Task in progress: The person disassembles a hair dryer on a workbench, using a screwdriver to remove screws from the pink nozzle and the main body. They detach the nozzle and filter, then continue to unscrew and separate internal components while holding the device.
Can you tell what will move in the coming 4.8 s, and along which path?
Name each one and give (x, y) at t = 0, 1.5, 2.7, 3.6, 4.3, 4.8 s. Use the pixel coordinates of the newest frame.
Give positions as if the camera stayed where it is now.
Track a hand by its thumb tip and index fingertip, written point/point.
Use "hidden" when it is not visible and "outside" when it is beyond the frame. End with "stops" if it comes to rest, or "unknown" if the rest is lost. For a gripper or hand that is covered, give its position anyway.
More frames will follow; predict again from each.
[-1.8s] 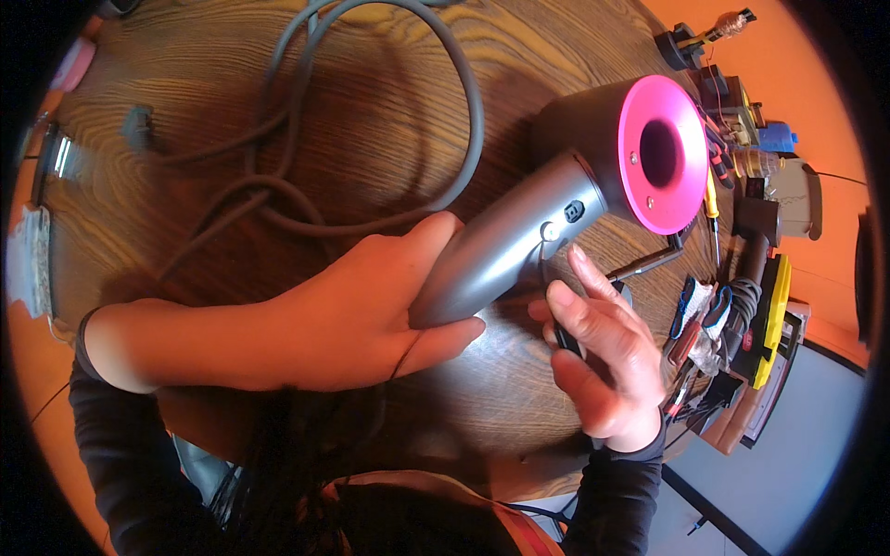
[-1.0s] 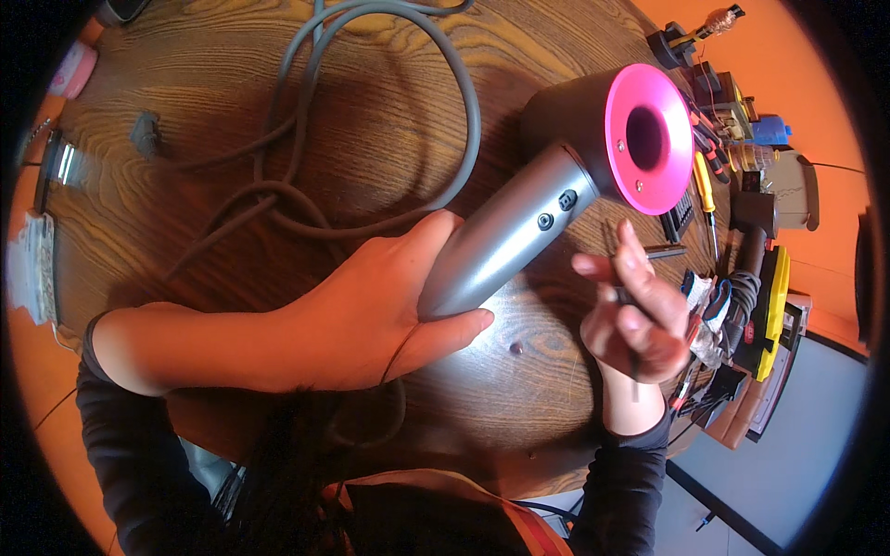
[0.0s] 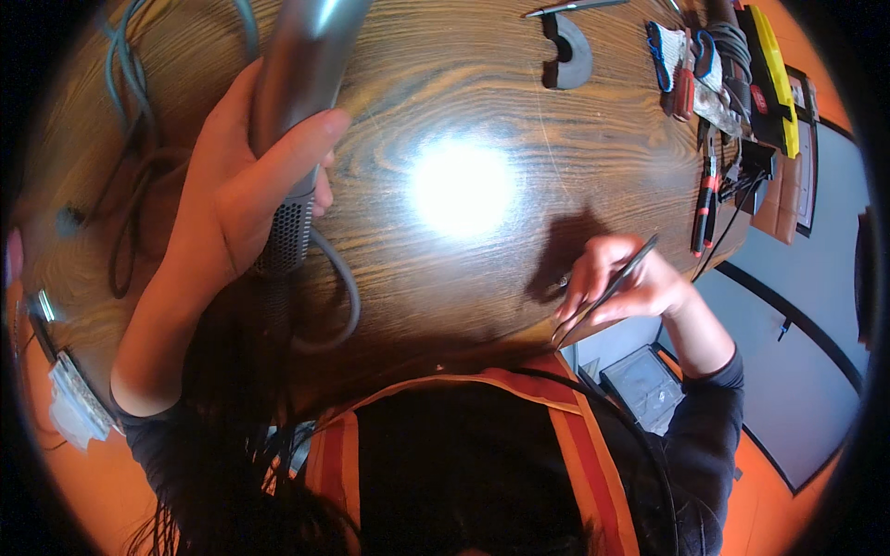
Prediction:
gray and pink hair dryer: (309, 63) (322, 77) (316, 140) (324, 38) (327, 24) (323, 28)
black curved tweezers: (609, 289) (475, 324) (512, 401) (529, 271) (619, 136) (590, 103)
perforated filter cage: (286, 231) (303, 209) (306, 200) (289, 221) hidden hidden
gray half-ring piece: (570, 53) (570, 53) (570, 53) (570, 53) (570, 53) (563, 35)
small silver button cap: hidden hidden hidden hidden (554, 91) (521, 107)
left hand: (340, 118)/(331, 86) (365, 102)/(345, 76) (369, 100)/(352, 67) (353, 111)/(335, 98) (331, 143)/(307, 97) (328, 149)/(303, 94)
right hand: (589, 325)/(597, 294) (486, 326)/(481, 330) (532, 402)/(510, 386) (545, 265)/(545, 263) (592, 145)/(602, 129) (562, 107)/(574, 94)

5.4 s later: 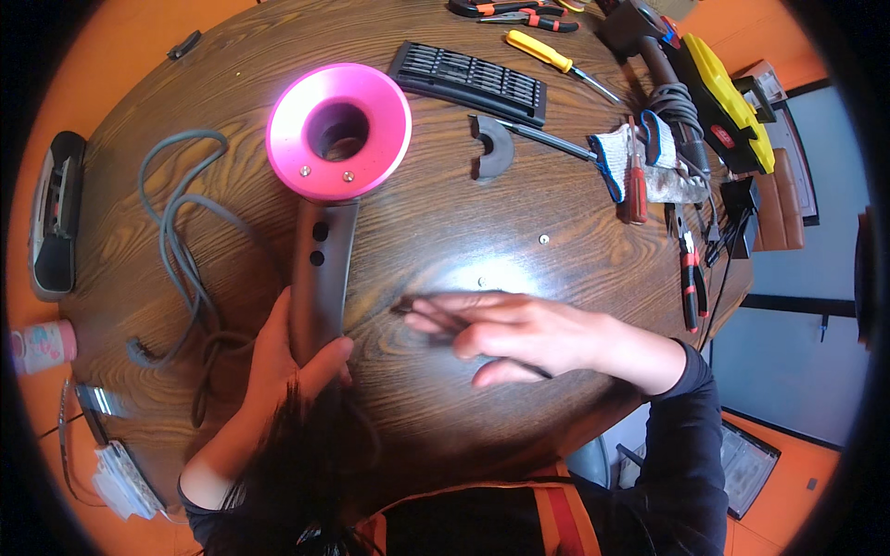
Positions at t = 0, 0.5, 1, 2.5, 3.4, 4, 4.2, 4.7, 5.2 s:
gray and pink hair dryer: (327, 236) (316, 235) (342, 237) (368, 253) (382, 274) (393, 276) stops
black curved tweezers: (473, 334) (486, 478) (536, 470) (489, 190) (476, 207) (464, 201) (464, 201) (492, 188) (482, 187)
left hand: (347, 340)/(326, 289) (340, 340)/(318, 285) (359, 343)/(329, 295) (374, 367)/(342, 319) (392, 391)/(347, 313) (390, 408)/(378, 342) (388, 407)/(379, 341) (395, 393)/(356, 317) (391, 392)/(358, 324)
right hand: (476, 388)/(477, 353) (502, 498)/(497, 484) (428, 523)/(443, 416) (459, 221)/(433, 166) (436, 228)/(426, 200) (440, 221)/(428, 204) (444, 214)/(432, 195) (466, 196)/(445, 188) (463, 188)/(447, 181)

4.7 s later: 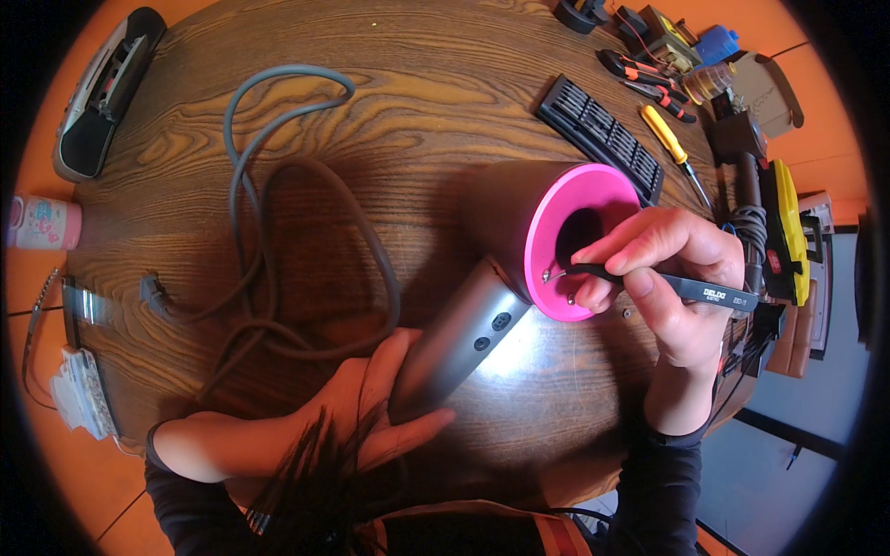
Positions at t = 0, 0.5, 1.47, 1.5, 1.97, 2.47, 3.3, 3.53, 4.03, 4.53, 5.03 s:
gray and pink hair dryer: (487, 306) (482, 304) (475, 299) (475, 299) (476, 299) (476, 300) (477, 300) (479, 300) (475, 295) stops
left hand: (448, 423)/(431, 335) (445, 421)/(429, 341) (434, 423)/(416, 347) (433, 424)/(418, 347) (437, 421)/(414, 340) (438, 421)/(415, 344) (439, 416)/(418, 345) stops
right hand: (623, 276)/(616, 264) (631, 270)/(624, 260) (616, 287)/(608, 263) (617, 288)/(609, 262) (632, 278)/(617, 258) (626, 280)/(613, 259) (611, 286)/(609, 265) (610, 285)/(607, 265) (650, 277)/(636, 264) (629, 291)/(627, 280) (601, 313)/(613, 294)

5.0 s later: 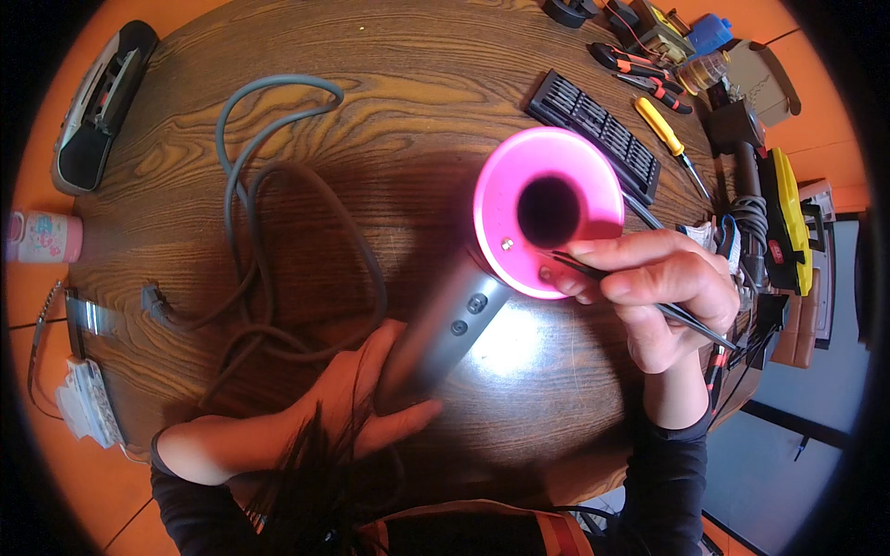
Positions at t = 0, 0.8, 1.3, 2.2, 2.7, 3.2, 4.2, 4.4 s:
black curved tweezers: (644, 296) (639, 343) (629, 378) (543, 343) (642, 367) (553, 369) (633, 258) (639, 254)
right hand: (595, 312)/(606, 292) (586, 347)/(599, 327) (584, 353)/(595, 348) (532, 354)/(538, 339) (590, 346)/(599, 332) (543, 347)/(549, 335) (627, 248)/(672, 224) (631, 236)/(670, 219)

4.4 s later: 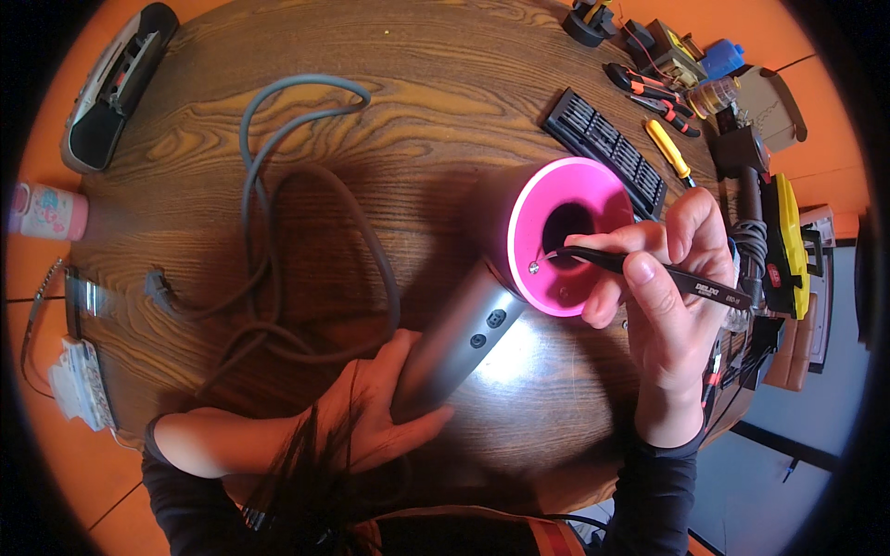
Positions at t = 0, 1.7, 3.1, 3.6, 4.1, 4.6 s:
gray and pink hair dryer: (483, 304) (505, 305) (504, 305) (418, 78) (389, 88) (270, 40)
black curved tweezers: (645, 271) hidden (552, 411) (611, 328) (576, 257) (618, 252)
perforated filter cage: hidden hidden hidden (406, 267) (421, 272) (381, 312)
left hand: (450, 416)/(429, 349) (457, 417)/(434, 350) (454, 419)/(432, 356) (372, 113)/(461, 145) (400, 153)/(442, 138) (349, 222)/(399, 95)
right hand: (639, 254)/(675, 239) outside (542, 429)/(585, 423) (602, 327)/(648, 306) (574, 272)/(590, 205) (699, 299)/(574, 193)

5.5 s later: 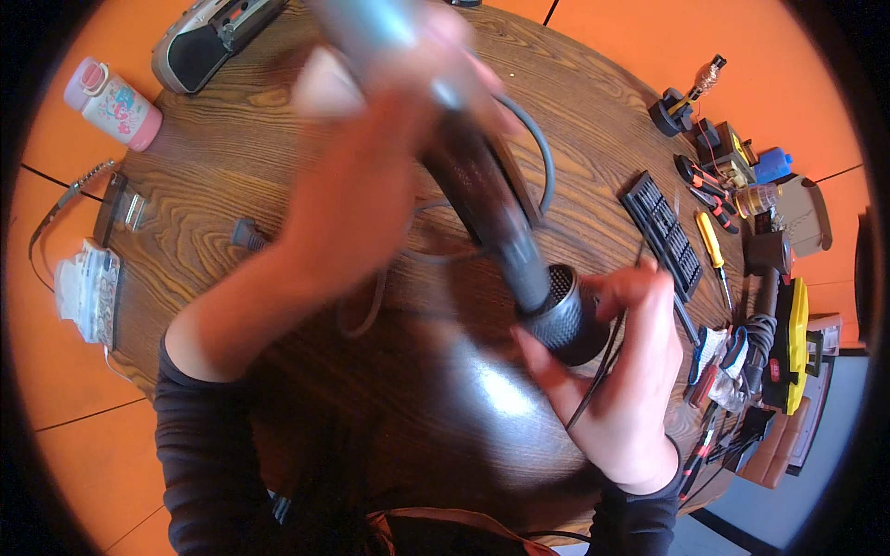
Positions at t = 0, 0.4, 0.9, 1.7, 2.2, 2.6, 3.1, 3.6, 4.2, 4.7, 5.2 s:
gray and pink hair dryer: (396, 49) (368, 45) (302, 41) (414, 75) (416, 76) (441, 83) (465, 117) (487, 177) (494, 192) (523, 227) (513, 223)
black curved tweezers: (604, 354) (658, 372) (587, 335) (534, 549) (523, 534) (517, 542) (571, 493) (601, 373) (587, 381) stops
slim gray precision screwdriver: (686, 321) (686, 321) (686, 321) (686, 321) (686, 321) (686, 321) (686, 321) (686, 321) (683, 303) (704, 345) (727, 362)
perforated filter cage: (562, 314) (525, 303) stops
inner mesh filter sleeve: (487, 188) (506, 241) (543, 321) (567, 356) stops
gray half-ring piece: (655, 297) (655, 297) (655, 297) (655, 297) (655, 297) (655, 297) (655, 297) (655, 297) (655, 297) (666, 314) (660, 350)
left hand: (453, 60)/(455, 65) (454, 70)/(491, 107) (396, 59)/(419, 63) (436, 79)/(472, 122) (437, 90)/(470, 137) (484, 134)/(481, 150) (503, 239)/(484, 196) (506, 303)/(491, 237) (514, 317)/(502, 254) (531, 354)/(519, 286) (520, 345)/(511, 286)
right hand: (530, 340)/(600, 307) (530, 408)/(645, 316) (529, 329)/(569, 320) outside outside outside outside/(536, 515) (586, 404)/(600, 387) (680, 327)/(691, 311) (710, 370)/(713, 349) (752, 370)/(750, 365)

